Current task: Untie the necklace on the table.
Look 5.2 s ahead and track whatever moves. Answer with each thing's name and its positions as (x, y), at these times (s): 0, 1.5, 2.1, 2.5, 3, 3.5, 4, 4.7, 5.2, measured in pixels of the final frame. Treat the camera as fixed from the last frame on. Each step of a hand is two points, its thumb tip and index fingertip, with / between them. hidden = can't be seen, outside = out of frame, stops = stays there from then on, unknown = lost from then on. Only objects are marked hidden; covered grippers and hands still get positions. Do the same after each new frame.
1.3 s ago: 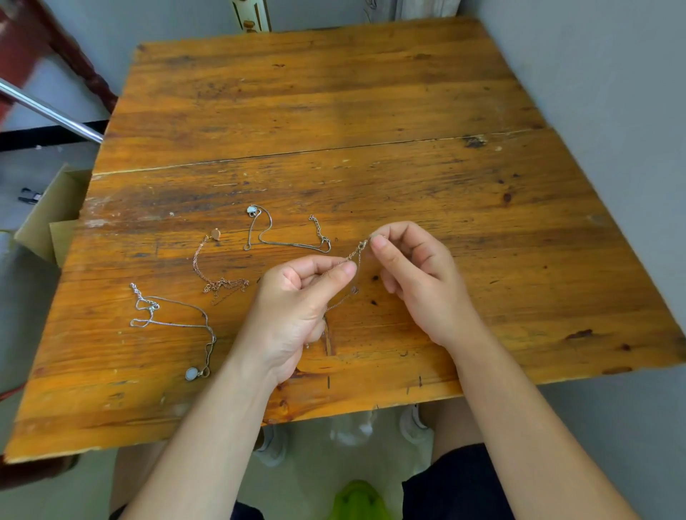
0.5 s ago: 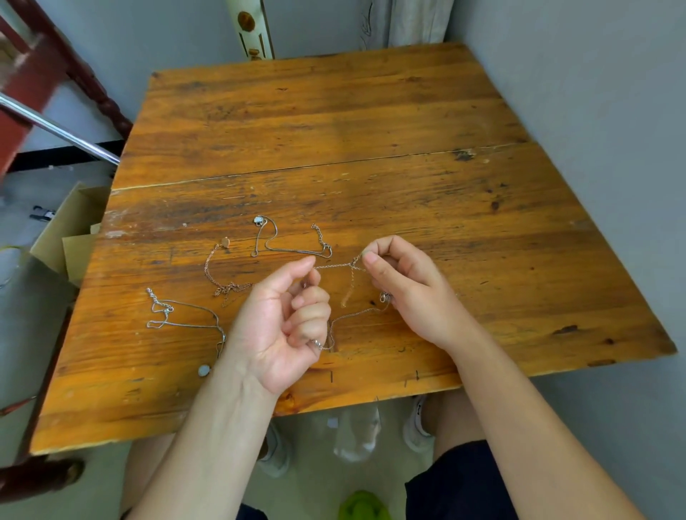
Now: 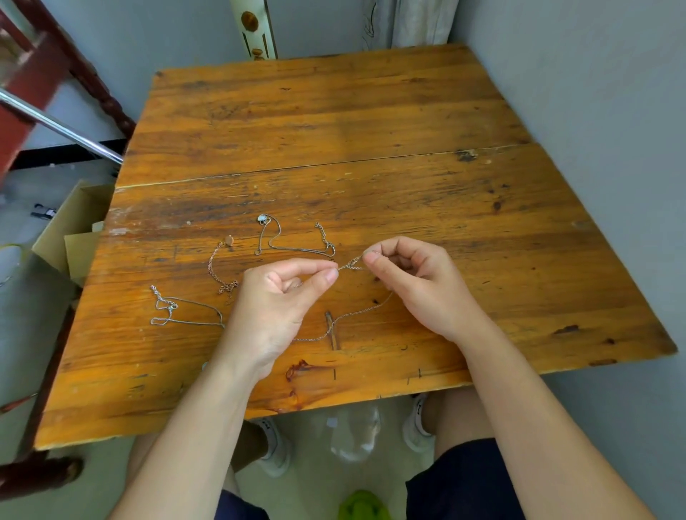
thin necklace with flower charm: (350, 273) (335, 284) (334, 291) (335, 290) (347, 308) (348, 316) (349, 320) (357, 320) (358, 318)
left hand: (334, 271)/(339, 266) (323, 271)/(332, 276) (330, 300)/(339, 295) (328, 289)/(331, 282) (336, 310)/(343, 311) (342, 318)/(347, 324) (337, 324)/(337, 326) (348, 322)/(351, 323) (359, 320)/(360, 321)
right hand: (367, 256)/(362, 262) (373, 250)/(369, 259) (375, 260)/(372, 264) (376, 280)/(375, 283) (381, 313)/(385, 314) (361, 319)/(358, 294) (365, 322)/(360, 325) stops

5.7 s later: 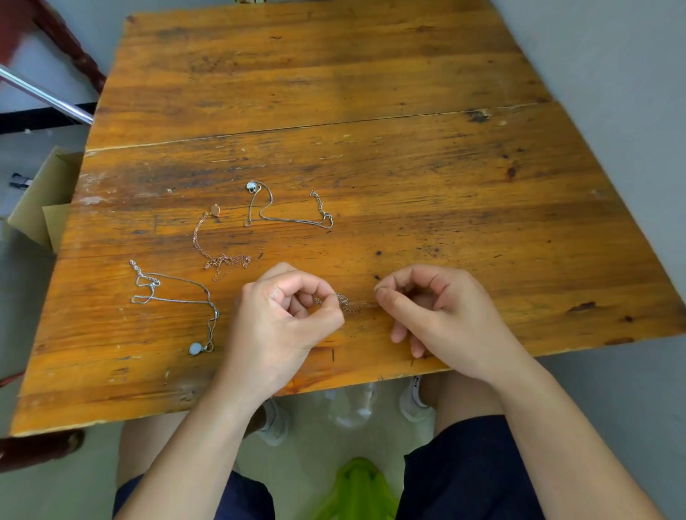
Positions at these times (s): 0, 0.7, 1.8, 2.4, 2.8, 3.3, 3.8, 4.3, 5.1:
thin necklace with flower charm: (345, 301) (332, 299) (356, 290) (357, 293) (351, 289) (354, 297) (352, 295) (338, 284) (330, 290)
left hand: (337, 307)/(341, 307) (331, 297)/(333, 297) (338, 291)/(337, 289) (348, 312)/(328, 297) (338, 292)/(324, 265) (332, 319)/(337, 280) (346, 275)/(351, 280) (326, 243)/(326, 241) (315, 258)/(306, 231)
right hand: (382, 290)/(379, 299) (340, 305)/(336, 283) (377, 292)/(377, 306) (371, 284)/(374, 304) (370, 288)/(369, 305) (369, 295)/(366, 303) (367, 291)/(365, 303) (367, 288)/(368, 301) (357, 317)/(359, 318)

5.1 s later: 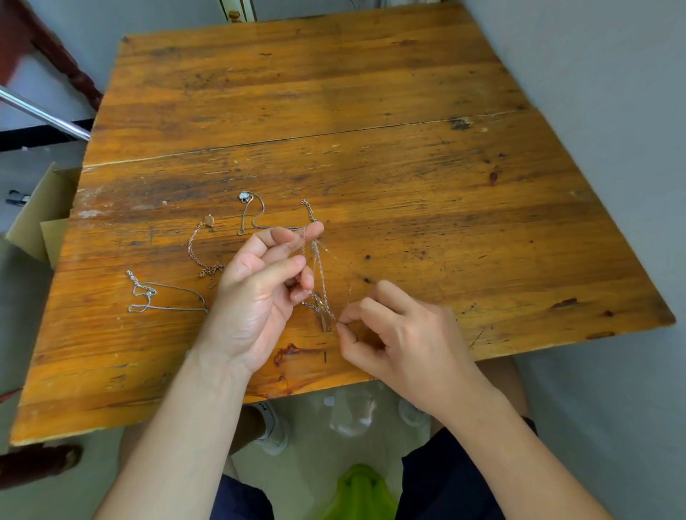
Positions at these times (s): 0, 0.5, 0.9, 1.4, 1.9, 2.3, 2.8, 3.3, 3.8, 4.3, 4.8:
thin necklace with flower charm: (320, 294) (320, 298) (315, 291) (313, 288) (350, 265) (369, 252) (367, 257) (378, 295) (377, 299) stops
left hand: (304, 263)/(295, 237) (297, 259)/(291, 238) (292, 263)/(286, 241) (287, 265)/(283, 240) (277, 266)/(268, 235) (251, 266)/(240, 235) (264, 269)/(251, 245) (254, 268)/(237, 274) (289, 274)/(272, 274) (378, 308)/(367, 283) (371, 298)/(366, 291)
right hand: (346, 318)/(348, 320) (340, 337)/(338, 338) (336, 280)/(328, 276) (324, 258)/(324, 271) (439, 217)/(435, 232) (468, 212)/(449, 202) (469, 205)/(457, 195) (462, 209)/(461, 240) (448, 236)/(452, 227) (425, 290)/(418, 272) (394, 307)/(384, 297)

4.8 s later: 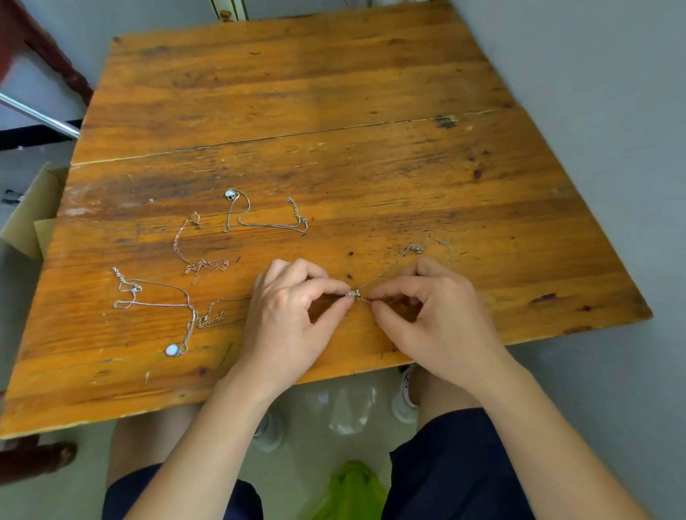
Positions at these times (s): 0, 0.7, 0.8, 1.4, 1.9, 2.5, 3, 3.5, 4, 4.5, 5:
thin necklace with flower charm: (355, 294) (350, 292) (350, 293) (348, 292) (348, 293) (347, 293) (341, 287) (340, 287) (356, 290) (353, 289) (350, 285)
left hand: (352, 294)/(349, 287) (347, 293)/(344, 289) (346, 294)/(342, 288) (340, 292)/(339, 288) (338, 292)/(336, 286) (334, 293)/(333, 286) (326, 284)/(329, 280) (326, 273)/(331, 278) (345, 276)/(357, 257) (347, 277)/(355, 276) (348, 271)/(356, 271)
right hand: (374, 302)/(365, 292) (352, 292)/(357, 292) (353, 294)/(361, 297) (377, 294)/(378, 289) (377, 320)/(378, 299) (387, 305)/(379, 293) (368, 301)/(362, 296) (358, 300)/(347, 292) (370, 306)/(356, 295) (372, 307)/(356, 295) (376, 310)/(360, 298)

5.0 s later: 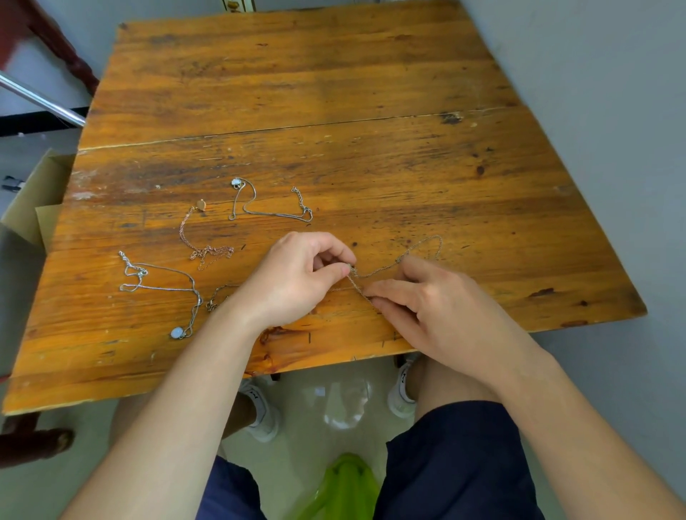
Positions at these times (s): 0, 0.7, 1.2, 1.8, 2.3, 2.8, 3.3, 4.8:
thin necklace with flower charm: (354, 274) (344, 286) (342, 288) (337, 286) (346, 282) (342, 276) (344, 270) (346, 267)
left hand: (352, 261)/(359, 261) (338, 275)/(328, 264) (339, 274)/(326, 260) (332, 275)/(322, 257) (335, 271)/(350, 267) (328, 261)/(340, 257) (328, 255)/(338, 250) (329, 241)/(337, 228)
right hand: (379, 299)/(363, 287) (378, 321)/(372, 299) (363, 333)/(358, 322) (349, 289)/(349, 291) (361, 297)/(364, 296) (359, 288)/(363, 282) (370, 273)/(372, 271) (352, 244)/(354, 262)

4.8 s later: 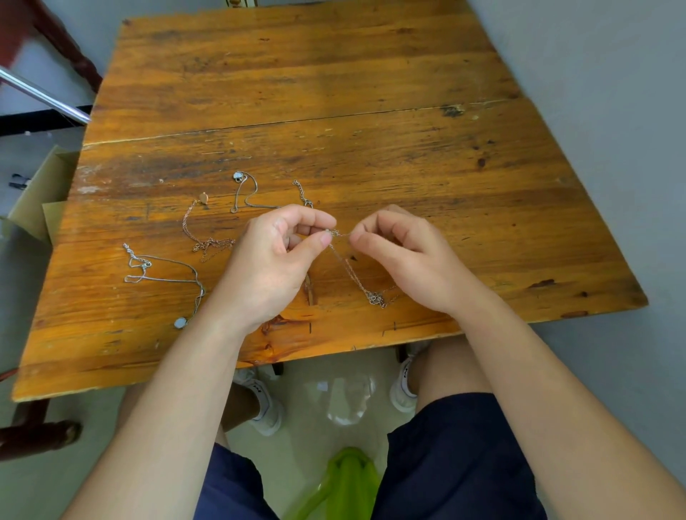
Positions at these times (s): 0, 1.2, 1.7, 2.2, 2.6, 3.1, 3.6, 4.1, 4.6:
thin necklace with flower charm: (345, 255) (349, 252) (339, 295) (380, 300) (365, 300) (365, 300) (305, 319) (304, 340) (344, 415)
silver necklace with pale blue round pendant: (173, 280) (173, 280) (173, 280) (173, 280) (173, 280) (173, 280) (170, 280) (161, 297) (147, 296)
left hand: (330, 232)/(338, 219) (286, 217)/(288, 194) (282, 241)/(277, 231) (257, 259)/(236, 247) (276, 276)/(246, 237) (277, 298)/(258, 267) (249, 331)/(213, 302) (221, 364)/(203, 328) (223, 350)/(191, 312)
right hand: (353, 235)/(354, 253) (493, 162)/(489, 188) (494, 175)/(481, 180) (503, 184)/(492, 185) (454, 222)/(458, 203) (323, 265)/(321, 241) (333, 266)/(338, 258) (331, 257)/(349, 252) (389, 205)/(375, 198)

